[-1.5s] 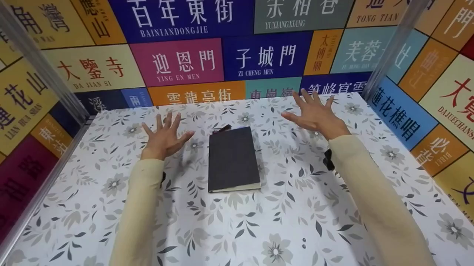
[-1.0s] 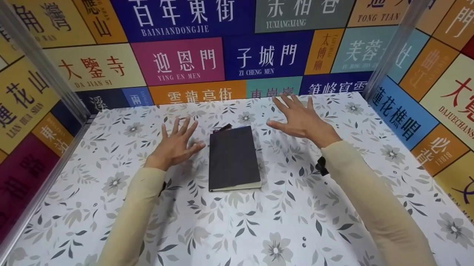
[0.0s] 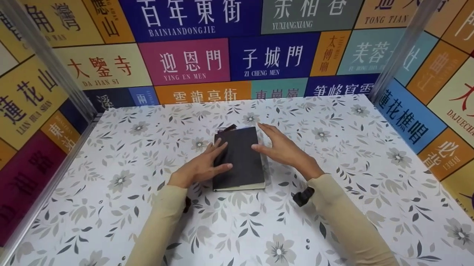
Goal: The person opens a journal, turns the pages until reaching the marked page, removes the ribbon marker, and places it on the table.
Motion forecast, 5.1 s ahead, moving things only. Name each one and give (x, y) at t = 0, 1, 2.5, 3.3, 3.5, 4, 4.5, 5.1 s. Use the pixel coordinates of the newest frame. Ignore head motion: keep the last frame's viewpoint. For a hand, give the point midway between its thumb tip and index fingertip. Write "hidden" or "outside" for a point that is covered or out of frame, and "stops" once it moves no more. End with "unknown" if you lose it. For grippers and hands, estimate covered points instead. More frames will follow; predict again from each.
black hardcover journal: (238, 158) (238, 160) (239, 159) (238, 157) (237, 157) (236, 158) (225, 157) (215, 159)
left hand: (234, 150) (243, 164) (243, 164) (248, 163) (246, 162) (230, 152) (204, 150) (187, 164)
right hand: (259, 131) (264, 147) (261, 145) (257, 136) (256, 133) (252, 144) (252, 160) (252, 161)

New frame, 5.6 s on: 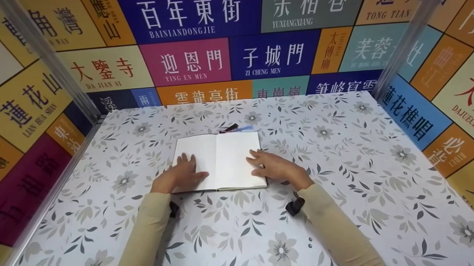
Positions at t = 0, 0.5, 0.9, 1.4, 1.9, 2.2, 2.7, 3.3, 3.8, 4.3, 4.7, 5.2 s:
left hand: (205, 160) (224, 159) (225, 159) unknown
right hand: (255, 162) (254, 162) (254, 162) (248, 171) (249, 174) (251, 175) (254, 175) (248, 176) (248, 176) (252, 170) (259, 146) (263, 143)

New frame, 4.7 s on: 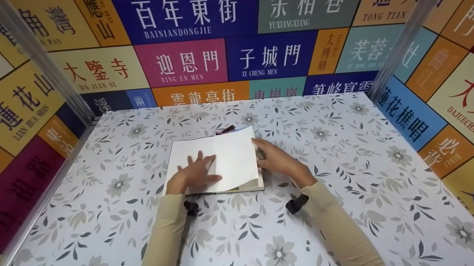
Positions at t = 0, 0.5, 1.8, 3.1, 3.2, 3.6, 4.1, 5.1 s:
right hand: (256, 148) (260, 145) (258, 147) (220, 169) (221, 171) (220, 175) unknown

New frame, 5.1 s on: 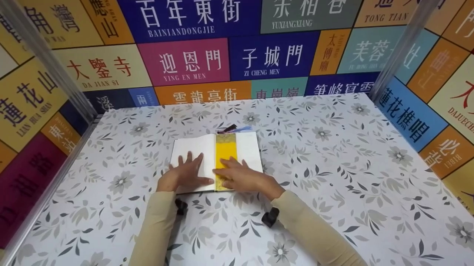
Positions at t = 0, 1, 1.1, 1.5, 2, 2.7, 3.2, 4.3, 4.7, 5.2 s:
yellow bookmark with tassel: (227, 161) (227, 161) (226, 161) (227, 161) (228, 161) (226, 163) (233, 151) (275, 113) (283, 133) (287, 147)
right hand: (223, 174) (237, 153) (237, 153) (237, 157) (238, 161) (236, 156) (243, 142) (287, 111) (296, 128) (298, 141)

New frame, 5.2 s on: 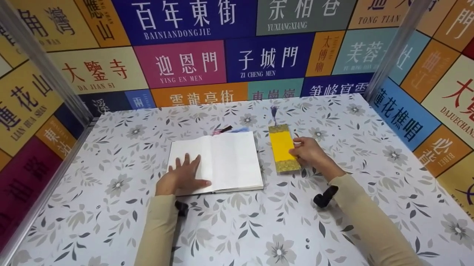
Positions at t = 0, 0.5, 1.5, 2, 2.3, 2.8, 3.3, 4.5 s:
right hand: (295, 142) (293, 150) (285, 149) (258, 155) (246, 166) (244, 176) (246, 178) (255, 150)

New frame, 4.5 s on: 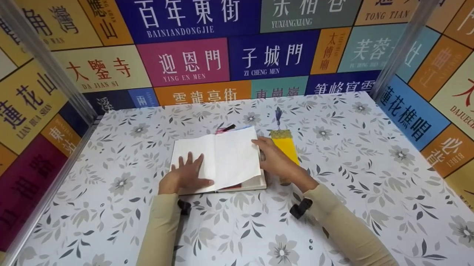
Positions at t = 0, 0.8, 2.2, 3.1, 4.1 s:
left hand: (212, 164) (212, 164) (189, 171) (174, 149) (207, 166)
right hand: (259, 149) (261, 147) (243, 137) (220, 171) (219, 172)

